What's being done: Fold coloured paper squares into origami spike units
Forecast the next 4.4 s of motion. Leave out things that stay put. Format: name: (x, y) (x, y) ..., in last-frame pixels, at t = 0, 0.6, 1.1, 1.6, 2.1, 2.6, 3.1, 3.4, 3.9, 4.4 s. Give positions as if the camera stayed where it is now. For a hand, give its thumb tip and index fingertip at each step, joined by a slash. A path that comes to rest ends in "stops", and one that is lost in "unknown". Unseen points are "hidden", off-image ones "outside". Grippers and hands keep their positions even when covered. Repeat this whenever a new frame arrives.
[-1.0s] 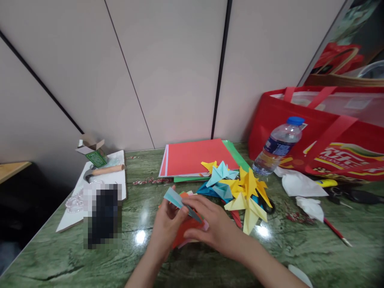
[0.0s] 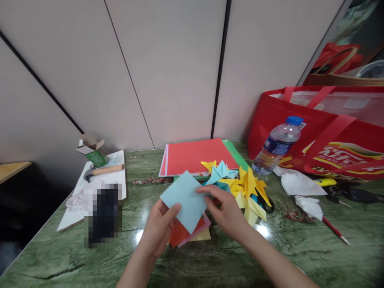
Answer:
light blue paper square: (185, 201) (187, 203) (189, 196) (192, 196) (194, 200) stops
left hand: (182, 202)/(179, 186) (185, 200)/(190, 199) (183, 199)/(189, 201) (191, 205)/(194, 194) (190, 205)/(192, 196) (188, 204)/(188, 198) (190, 205)/(190, 199) (193, 211)/(194, 198) (192, 209)/(193, 200) (190, 208)/(192, 198)
right hand: (207, 198)/(196, 193) (197, 207)/(191, 202) (191, 214)/(189, 219) (195, 207)/(194, 197) (194, 209)/(195, 199) (194, 205)/(196, 201) (193, 212)/(195, 200) (195, 209)/(198, 199) stops

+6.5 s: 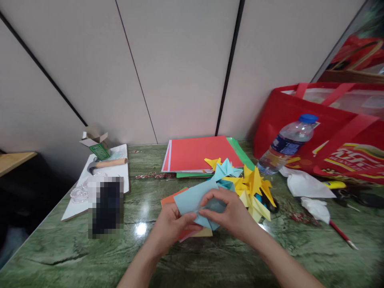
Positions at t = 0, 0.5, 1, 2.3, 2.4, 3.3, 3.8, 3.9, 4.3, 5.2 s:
light blue paper square: (197, 201) (193, 192) (192, 188) (199, 203) (201, 209) (198, 223) (195, 221) (197, 217) (191, 218) (195, 222)
left hand: (201, 214)/(203, 208) (196, 203)/(196, 204) (192, 201)/(192, 191) (196, 209)/(196, 200) (199, 214)/(201, 209) (193, 203)/(188, 209) (188, 199)/(187, 205) (192, 202)/(191, 207) (188, 199)/(189, 201) (195, 207)/(194, 206)
right hand: (200, 210)/(204, 209) (199, 206)/(205, 194) (200, 203)/(213, 176) (220, 182)/(221, 173) (217, 187)/(219, 174) (202, 199)/(198, 197) (203, 197)/(199, 196) (206, 194)/(202, 191) (199, 207)/(191, 196) (197, 208)/(199, 198)

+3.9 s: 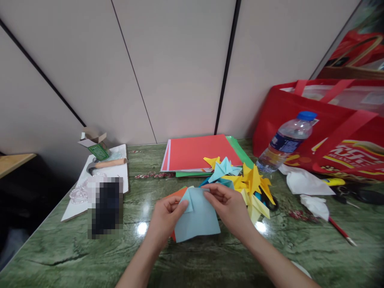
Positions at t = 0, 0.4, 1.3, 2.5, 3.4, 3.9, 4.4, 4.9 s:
light blue paper square: (196, 216) (190, 218) (194, 222) (197, 226) (200, 227) (202, 231) (199, 227) (199, 227)
left hand: (191, 201)/(190, 206) (187, 199)/(188, 200) (194, 207)/(193, 206) (199, 214)/(194, 203) (201, 220)/(195, 194) (203, 222)/(197, 197) (202, 216)/(193, 195) (201, 212)/(196, 198)
right hand: (205, 193)/(200, 190) (197, 207)/(190, 196) (196, 208)/(198, 197) (195, 210)/(198, 205) (195, 205)/(197, 210) (196, 202)/(203, 211) stops

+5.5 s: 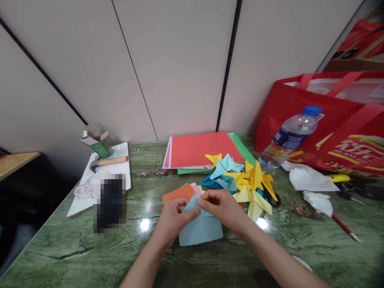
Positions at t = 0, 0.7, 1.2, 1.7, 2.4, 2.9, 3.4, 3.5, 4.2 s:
light blue paper square: (200, 223) (200, 226) (202, 232) (188, 216) (195, 199) (195, 189) (197, 190) (197, 190) (192, 187)
left hand: (202, 210)/(197, 213) (204, 208)/(200, 210) (198, 200)/(193, 214) (178, 189)/(175, 200) (183, 194)/(180, 182) (193, 206)/(194, 196) (193, 205)/(194, 189) (193, 207)/(194, 188) (193, 207)/(192, 191)
right hand: (197, 201)/(201, 209) (197, 197)/(200, 205) (197, 203)/(202, 211) (206, 199)/(209, 205) (206, 193)/(203, 195) (207, 200)/(198, 204) (207, 204)/(198, 207) (206, 204)/(197, 207) (201, 202)/(195, 206)

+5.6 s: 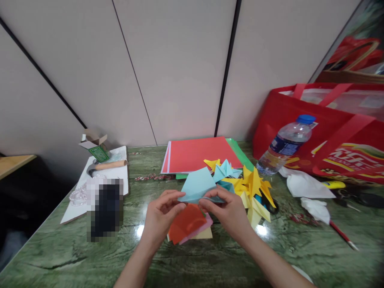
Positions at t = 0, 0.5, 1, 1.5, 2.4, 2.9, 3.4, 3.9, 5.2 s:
left hand: (185, 205)/(185, 195) (189, 206)/(189, 202) (188, 206)/(188, 203) (189, 203)/(186, 195) (187, 202)/(181, 206) (187, 201)/(179, 203) (187, 201)/(178, 202) (188, 201)/(179, 197) (192, 209)/(194, 195)
right hand: (201, 200)/(205, 204) (197, 203)/(202, 207) (197, 203)/(203, 209) (198, 203)/(204, 210) (198, 202)/(205, 210) (198, 202)/(204, 210) (198, 201)/(204, 210) (199, 199)/(216, 201) (199, 204)/(207, 187)

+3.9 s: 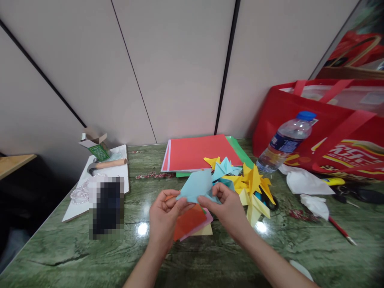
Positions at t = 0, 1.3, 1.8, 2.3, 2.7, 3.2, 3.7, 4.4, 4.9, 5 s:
light blue paper square: (197, 187) (198, 191) (198, 191) (201, 192) (197, 190) (194, 188) (178, 180) (200, 187) (202, 183) (202, 183)
left hand: (188, 198)/(178, 195) (192, 206)/(194, 192) (193, 205)/(193, 196) (197, 206)/(197, 202) (193, 203)/(193, 196) (189, 201)/(187, 196) (176, 193)/(174, 190) (193, 203)/(194, 194) (194, 205)/(194, 202) (194, 206)/(194, 203)
right hand: (199, 196)/(215, 198) (199, 201)/(206, 185) (199, 200)/(206, 185) (198, 206)/(205, 181) (202, 204)/(205, 182) (203, 200)/(207, 178) (213, 185)/(220, 171) (197, 203)/(198, 200) (200, 198)/(202, 196) (200, 199)/(202, 196)

